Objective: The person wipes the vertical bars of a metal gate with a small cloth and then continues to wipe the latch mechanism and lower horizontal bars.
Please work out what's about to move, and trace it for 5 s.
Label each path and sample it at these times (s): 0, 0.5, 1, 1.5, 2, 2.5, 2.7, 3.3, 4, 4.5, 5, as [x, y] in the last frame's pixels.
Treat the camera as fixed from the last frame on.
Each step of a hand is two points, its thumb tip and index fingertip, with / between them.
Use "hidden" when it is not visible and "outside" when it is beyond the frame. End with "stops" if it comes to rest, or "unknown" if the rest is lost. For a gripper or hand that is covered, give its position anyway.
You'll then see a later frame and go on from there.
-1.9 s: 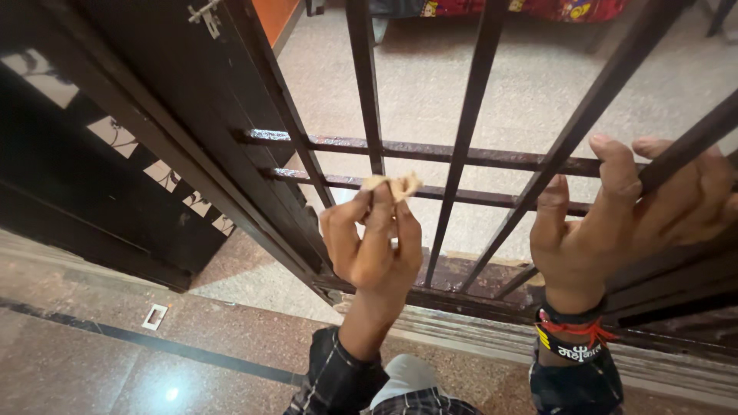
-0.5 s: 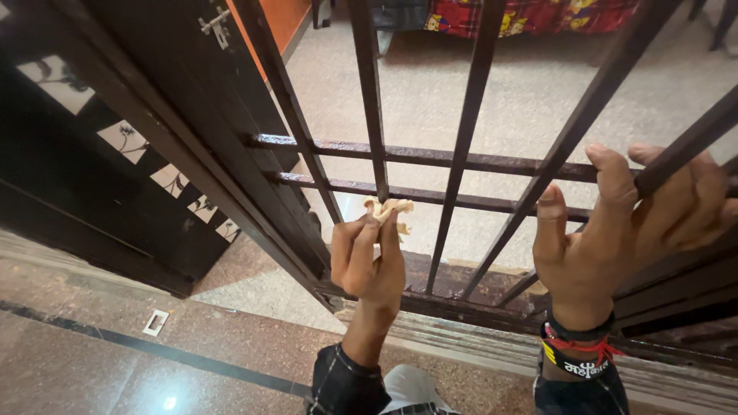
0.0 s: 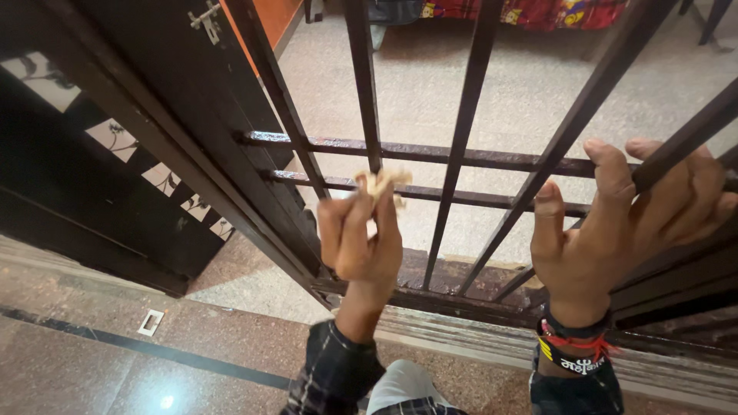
small beige cloth: [382, 184] [390, 162] [389, 222] [387, 237] [388, 237] [382, 202] [385, 230] [380, 227] [376, 226] [381, 220] [382, 255]
left hand: [392, 183]/[377, 187] [392, 173]/[377, 177] [392, 223]/[384, 216] [389, 233]/[387, 222] [395, 234]/[393, 229] [396, 204]/[398, 205] [395, 226]/[400, 233] [408, 212]/[399, 228] [408, 219]/[397, 234] [411, 234]/[397, 217] [409, 248]/[395, 263]
right hand: [555, 185]/[589, 153] [557, 187]/[596, 142] [563, 188]/[606, 143] [549, 182]/[596, 141] [545, 188]/[593, 152] [546, 189]/[595, 147] [545, 189]/[591, 151] [543, 187]/[585, 152] [542, 188]/[586, 152] [548, 186]/[590, 155] [545, 181]/[582, 155]

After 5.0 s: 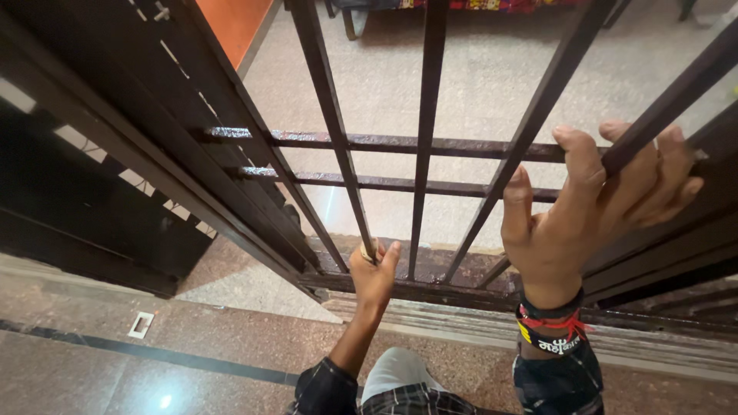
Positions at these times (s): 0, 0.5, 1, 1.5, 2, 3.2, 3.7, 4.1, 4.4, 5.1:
small beige cloth: [369, 252] [369, 241] [362, 218] [368, 273] [417, 231] [409, 268] [414, 243] [416, 247] [414, 233] [407, 285]
left hand: [396, 243]/[383, 259] [393, 226]/[376, 251] [394, 202]/[379, 224] [365, 270]/[367, 254] [451, 221]/[430, 228] [434, 263]/[419, 272] [443, 238]/[424, 255] [447, 250]/[434, 237] [447, 224]/[427, 239] [406, 284]/[413, 264]
right hand: [524, 171]/[558, 143] [526, 177]/[566, 140] [529, 175]/[571, 141] [523, 178]/[568, 141] [517, 177]/[564, 136] [530, 176]/[564, 148] [534, 170]/[571, 142] [529, 174]/[566, 145] [527, 176]/[566, 142] [469, 294]/[489, 280]

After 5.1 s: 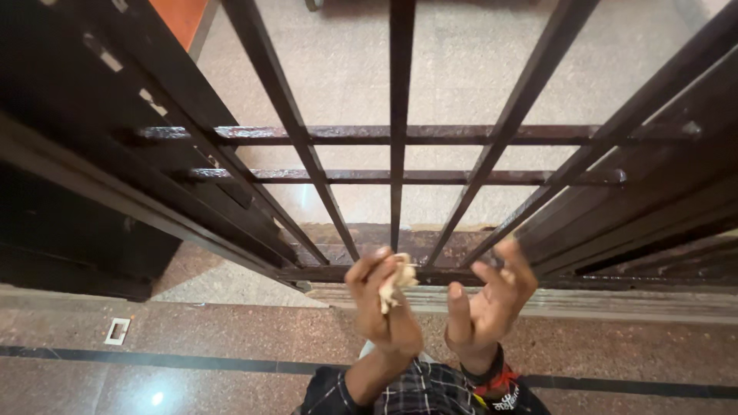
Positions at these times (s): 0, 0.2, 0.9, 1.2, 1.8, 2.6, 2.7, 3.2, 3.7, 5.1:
small beige cloth: [397, 280] [442, 270] [451, 202] [439, 229] [451, 195] [473, 212] [455, 207] [443, 202] [475, 208] [444, 216]
left hand: [396, 279]/[401, 258] [429, 310]/[437, 246] [405, 231]/[410, 235] stops
right hand: [460, 283]/[479, 267] [435, 293]/[451, 274] [450, 207]/[451, 202] [446, 245]/[438, 221] [465, 207]/[455, 191] [451, 229]/[474, 198] [452, 219]/[464, 197] [455, 215]/[453, 196] [457, 221]/[480, 198] [468, 227]/[466, 196]

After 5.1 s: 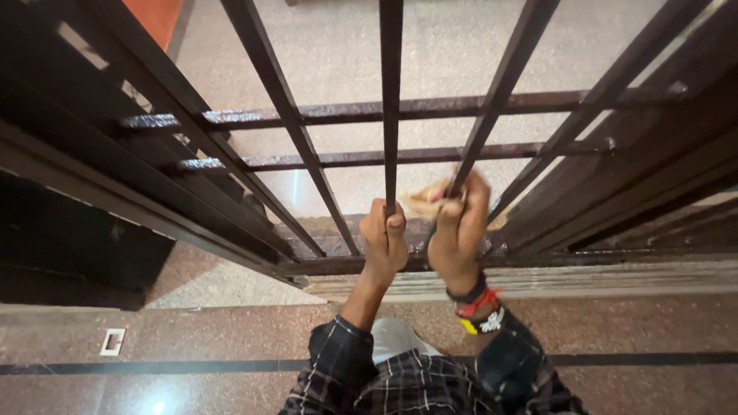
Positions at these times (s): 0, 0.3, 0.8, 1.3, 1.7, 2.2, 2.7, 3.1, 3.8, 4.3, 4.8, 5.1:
small beige cloth: [430, 199] [424, 210] [465, 221] [494, 192] [475, 219] [517, 173] [479, 210] [494, 197] [512, 181] [516, 220] [533, 216] [514, 183]
right hand: [453, 208]/[450, 178] [440, 208]/[433, 200] [466, 229]/[476, 211] [527, 191]/[513, 166] [486, 221]/[477, 208] [486, 160]/[496, 182] [460, 195]/[468, 210] [459, 182]/[483, 209] [471, 163]/[494, 190] [505, 208]/[510, 187] [536, 199]/[541, 191] [473, 158]/[508, 140]

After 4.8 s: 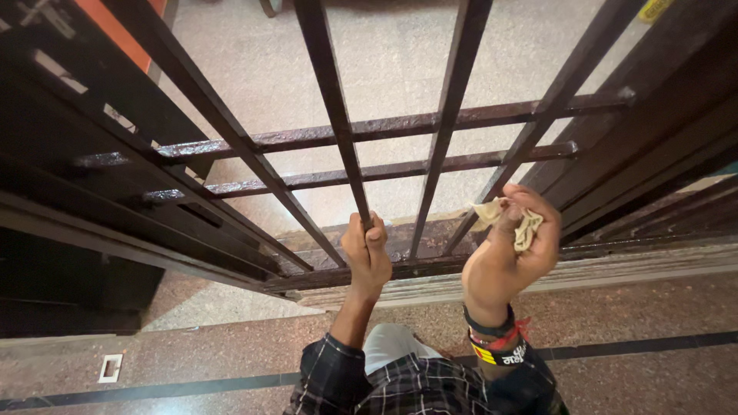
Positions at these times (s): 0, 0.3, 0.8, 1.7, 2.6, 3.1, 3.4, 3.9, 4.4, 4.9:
small beige cloth: [513, 221] [491, 191] [467, 218] [453, 234] [459, 229] [468, 218] [449, 240] [482, 203] [451, 240] [507, 249]
right hand: [515, 204]/[519, 196] [449, 169]/[483, 148] [431, 204]/[453, 226] [426, 227]/[442, 244] [433, 224]/[446, 238] [436, 206]/[455, 226] [427, 233]/[443, 251] [448, 191]/[462, 213] [430, 235]/[443, 245] [500, 251]/[513, 234]

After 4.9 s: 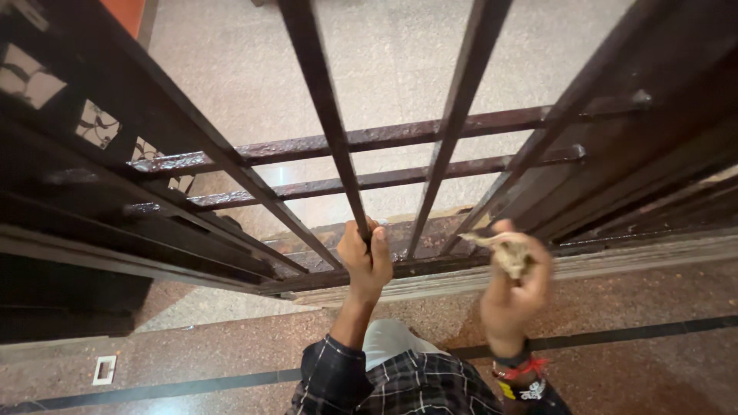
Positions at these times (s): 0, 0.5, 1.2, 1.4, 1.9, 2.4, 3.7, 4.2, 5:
small beige cloth: [507, 251] [551, 193] [546, 185] [544, 187] [512, 212] [540, 192] [484, 243] [467, 262] [456, 246]
right hand: [500, 253]/[513, 235] [532, 200]/[564, 172] [535, 177]/[541, 165] [534, 173]/[542, 157] [503, 202]/[507, 189] [525, 177]/[531, 170] [476, 231]/[482, 214] [464, 260]/[474, 250] [454, 258]/[447, 242]

